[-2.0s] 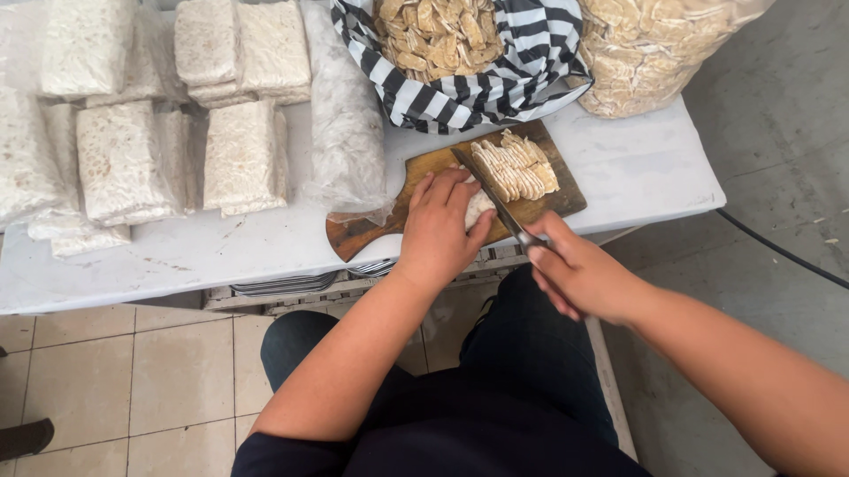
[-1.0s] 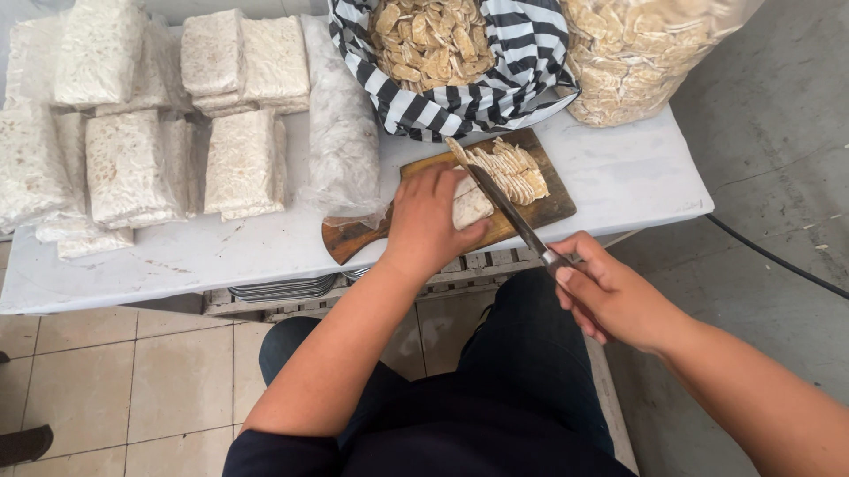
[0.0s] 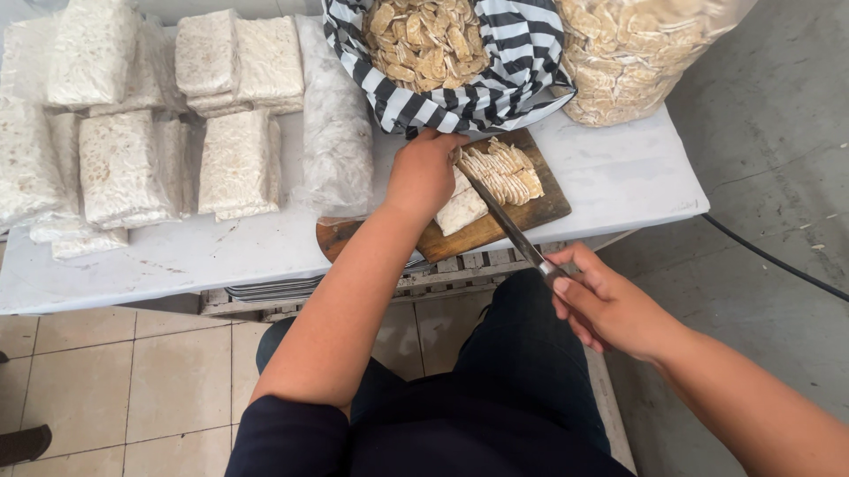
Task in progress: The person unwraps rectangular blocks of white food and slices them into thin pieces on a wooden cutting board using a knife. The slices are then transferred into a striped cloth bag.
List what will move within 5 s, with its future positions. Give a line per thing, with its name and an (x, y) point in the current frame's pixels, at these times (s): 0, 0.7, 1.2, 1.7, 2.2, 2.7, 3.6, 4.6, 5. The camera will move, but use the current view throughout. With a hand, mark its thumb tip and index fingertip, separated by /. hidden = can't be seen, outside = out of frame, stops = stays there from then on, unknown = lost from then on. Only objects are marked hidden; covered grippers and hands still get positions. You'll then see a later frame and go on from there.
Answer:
long kitchen knife with dark handle: (517, 238) (529, 237) (523, 232) (520, 229) (510, 223) (531, 253) (503, 218) (517, 234) (501, 220)
pile of thin tempeh slices: (503, 172) (522, 174) (514, 171) stops
left hand: (448, 156)/(464, 142) (492, 159)/(507, 140) (472, 225)/(455, 172) (478, 217)/(468, 182) stops
right hand: (556, 282)/(546, 268) (563, 277)/(553, 264) (557, 274)/(545, 257) (554, 277)/(542, 256) (539, 265)/(528, 250) (559, 294)/(549, 279) (526, 254)/(521, 243) (549, 276)/(535, 260) (524, 254)/(518, 246)

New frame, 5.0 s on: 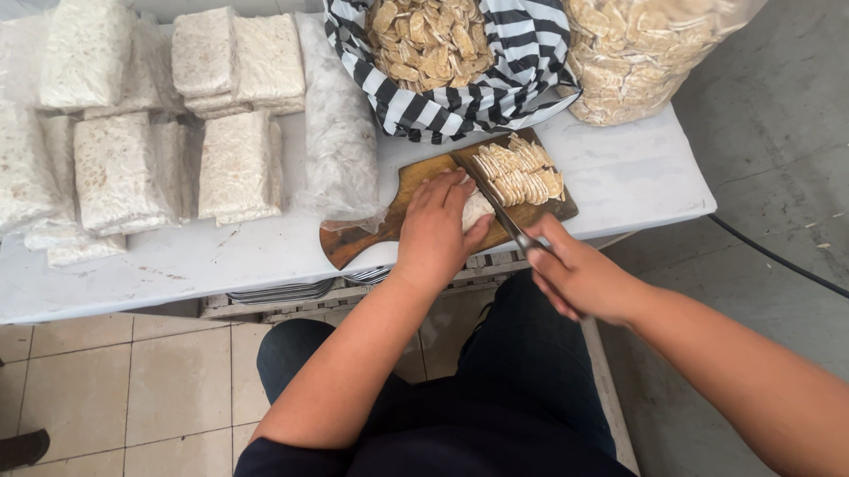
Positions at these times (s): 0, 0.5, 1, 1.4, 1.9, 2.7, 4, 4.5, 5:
long kitchen knife with dark handle: (507, 221) (519, 225) (497, 214) (520, 244) (519, 237) (518, 224) (518, 232) (494, 219) (513, 223)
right hand: (530, 256)/(524, 248) (544, 263)/(538, 251) (520, 253)/(517, 246) (550, 285)/(546, 274) (550, 280)/(539, 264) (544, 262)/(541, 256) (547, 274)/(537, 263) (515, 255)/(513, 250) (535, 259)/(533, 252)

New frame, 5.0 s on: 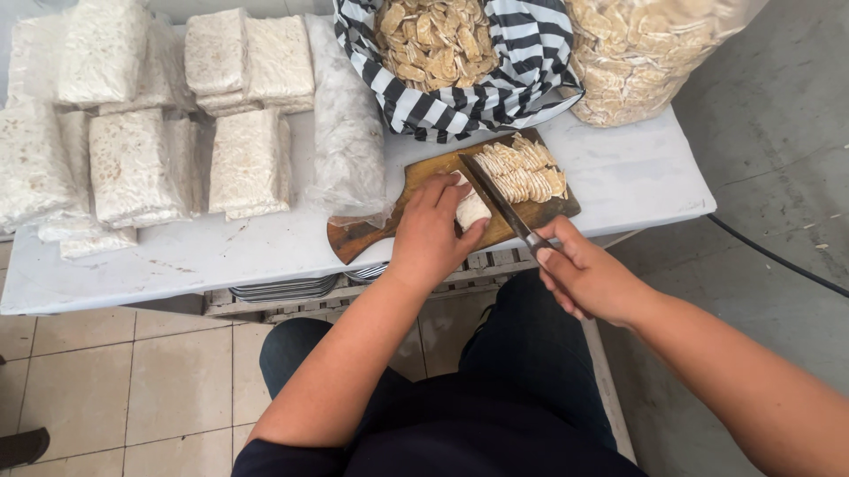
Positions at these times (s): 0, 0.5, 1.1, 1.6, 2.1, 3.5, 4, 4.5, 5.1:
long kitchen knife with dark handle: (515, 220) (502, 223) (510, 227) (510, 234) (523, 253) (500, 223) (522, 249) (509, 222) (485, 212)
right hand: (537, 255)/(535, 249) (529, 262)/(525, 255) (540, 264)/(534, 256) (538, 273)/(530, 263) (556, 291)/(548, 287) (529, 258)/(522, 250) (553, 286)/(545, 279) (537, 257)/(527, 246) (509, 247)/(504, 241)

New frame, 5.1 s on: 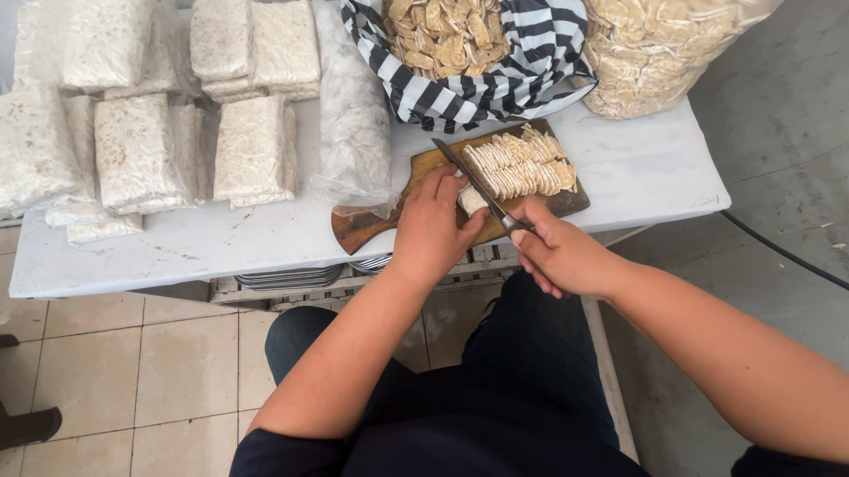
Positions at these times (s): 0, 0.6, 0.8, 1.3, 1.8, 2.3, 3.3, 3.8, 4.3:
long kitchen knife with dark handle: (491, 201) (501, 210) (504, 210) (514, 220) (544, 249) (523, 223) (537, 250) (516, 218) (504, 216)
right hand: (514, 238)/(509, 232) (529, 244)/(523, 235) (534, 248)/(527, 236) (546, 255)/(539, 250) (581, 288)/(567, 276) (556, 264)/(545, 251) (568, 287)/(557, 278) (545, 252)/(535, 242) (535, 253)/(527, 243)

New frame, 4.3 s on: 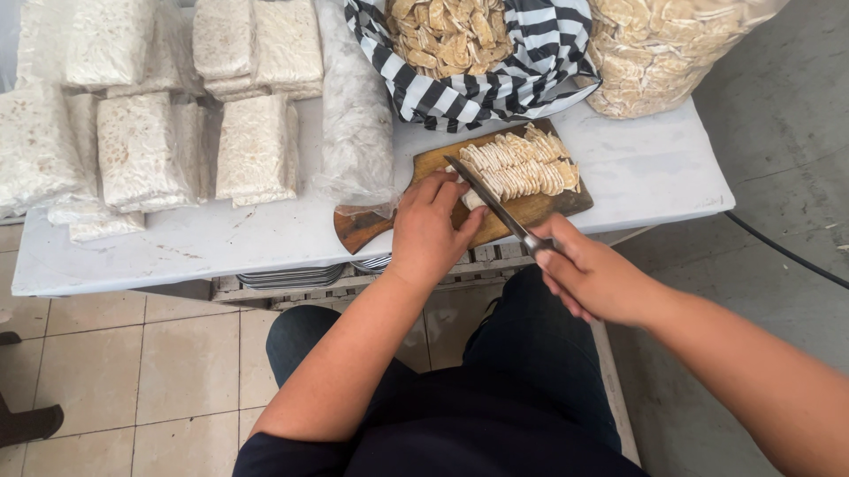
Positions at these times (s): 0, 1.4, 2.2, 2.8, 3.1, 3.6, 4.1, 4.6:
long kitchen knife with dark handle: (508, 220) (516, 231) (531, 248) (518, 234) (498, 216) (540, 256) (517, 228) (506, 225)
right hand: (539, 257)/(532, 247) (548, 267)/(535, 255) (565, 287)/(556, 276) (557, 273)/(543, 261) (522, 247)/(517, 238) (576, 292)/(562, 284) (551, 261)/(539, 254) (537, 262)/(528, 251)

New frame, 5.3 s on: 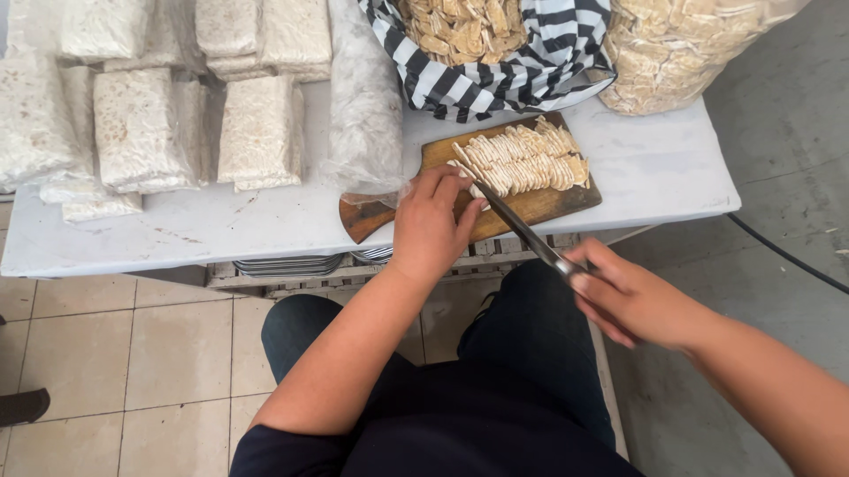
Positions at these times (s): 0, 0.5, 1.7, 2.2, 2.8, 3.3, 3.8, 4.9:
long kitchen knife with dark handle: (536, 242) (525, 229) (524, 232) (528, 233) (501, 213) (561, 264) (565, 247) (628, 233)
wooden cutting board with handle: (491, 178) (491, 178) (491, 178) (491, 178) (491, 178) (491, 178) (492, 183) (520, 211)
pile of thin tempeh slices: (525, 158) (525, 158) (525, 158) (525, 158) (525, 158) (525, 158) (525, 158) (541, 183)
left hand: (480, 203)/(466, 185) (480, 203)/(466, 188) (479, 202)/(464, 188) (481, 203)/(467, 189) (479, 205)/(465, 192) (474, 199)/(466, 191) (423, 203)/(418, 179) (448, 255)/(417, 215)
right hand: (572, 279)/(560, 269) (562, 265)/(549, 257) (560, 265)/(550, 260) (566, 269)/(552, 259) (532, 245)/(520, 236) (603, 301)/(586, 290) (603, 276)/(584, 261) (655, 288)/(633, 270)

